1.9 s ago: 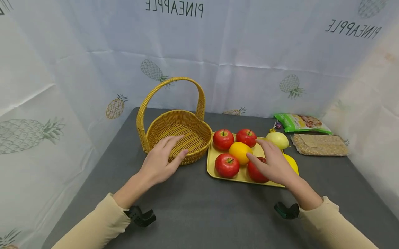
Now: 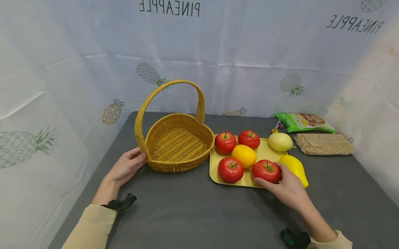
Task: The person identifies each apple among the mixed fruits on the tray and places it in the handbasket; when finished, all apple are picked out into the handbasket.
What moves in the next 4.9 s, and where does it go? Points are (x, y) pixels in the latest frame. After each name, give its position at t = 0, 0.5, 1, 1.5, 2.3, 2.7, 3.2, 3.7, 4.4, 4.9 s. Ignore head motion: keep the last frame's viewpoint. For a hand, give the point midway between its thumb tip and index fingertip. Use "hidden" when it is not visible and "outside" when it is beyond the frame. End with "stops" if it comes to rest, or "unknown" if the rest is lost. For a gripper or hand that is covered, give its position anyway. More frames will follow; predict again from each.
red apple: (266, 173) (265, 161) (252, 153) (232, 142) (212, 128) (207, 128) (199, 128) (195, 125) (189, 128) (188, 126)
right hand: (267, 173) (265, 160) (254, 151) (233, 141) (212, 126) (206, 127) (198, 125) (195, 121) (189, 126) (188, 123)

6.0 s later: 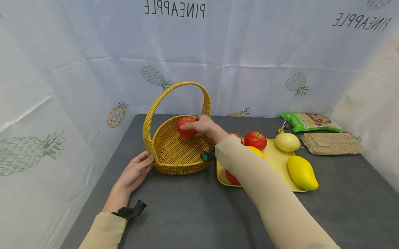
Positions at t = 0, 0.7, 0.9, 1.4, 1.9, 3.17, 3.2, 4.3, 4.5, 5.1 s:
right hand: (186, 124) (185, 128) (185, 129) (187, 130) (191, 127) (218, 133) (219, 132) (250, 133) (255, 133) (263, 136)

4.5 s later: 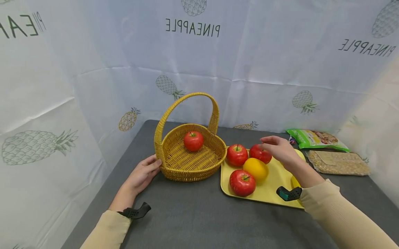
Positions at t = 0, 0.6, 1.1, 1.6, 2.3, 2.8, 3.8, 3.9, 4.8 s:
red apple: (260, 154) (260, 154) (260, 154) (260, 154) (265, 155) (266, 156) (264, 147) (262, 146) (244, 140)
right hand: (261, 144) (268, 148) (267, 152) (263, 153) (268, 155) (269, 155) (268, 144) (265, 143) (246, 136)

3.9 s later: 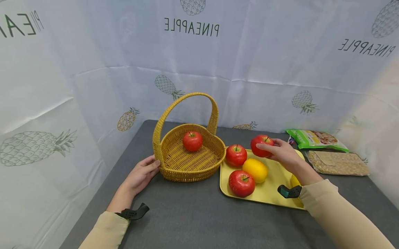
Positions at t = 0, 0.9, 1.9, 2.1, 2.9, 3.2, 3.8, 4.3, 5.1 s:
red apple: (262, 146) (244, 140) (221, 139) (216, 139) (201, 144) (198, 145) (188, 146) (182, 146) (179, 145)
right hand: (264, 143) (245, 137) (222, 135) (215, 137) (200, 141) (196, 141) (188, 142) (180, 143) (175, 144)

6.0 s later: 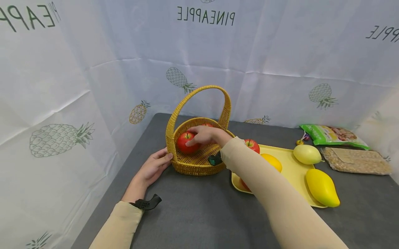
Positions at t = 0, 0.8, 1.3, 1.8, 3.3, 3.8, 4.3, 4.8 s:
red apple: (244, 185) (244, 185) (244, 185) (244, 185) (244, 185) (244, 185) (254, 177) (252, 171)
right hand: (185, 139) (198, 139) (222, 144) (248, 148) (257, 166) (255, 172) (250, 176) (250, 169)

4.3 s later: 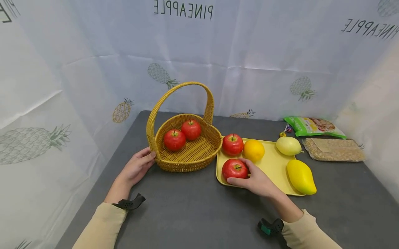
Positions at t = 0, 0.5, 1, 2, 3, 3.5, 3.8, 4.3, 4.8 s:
red apple: (235, 172) (233, 165) (232, 155) (213, 147) (201, 145) (198, 146) (195, 149) (191, 152) (186, 153)
right hand: (234, 170) (234, 163) (232, 153) (212, 144) (199, 142) (196, 143) (192, 146) (188, 150) (184, 152)

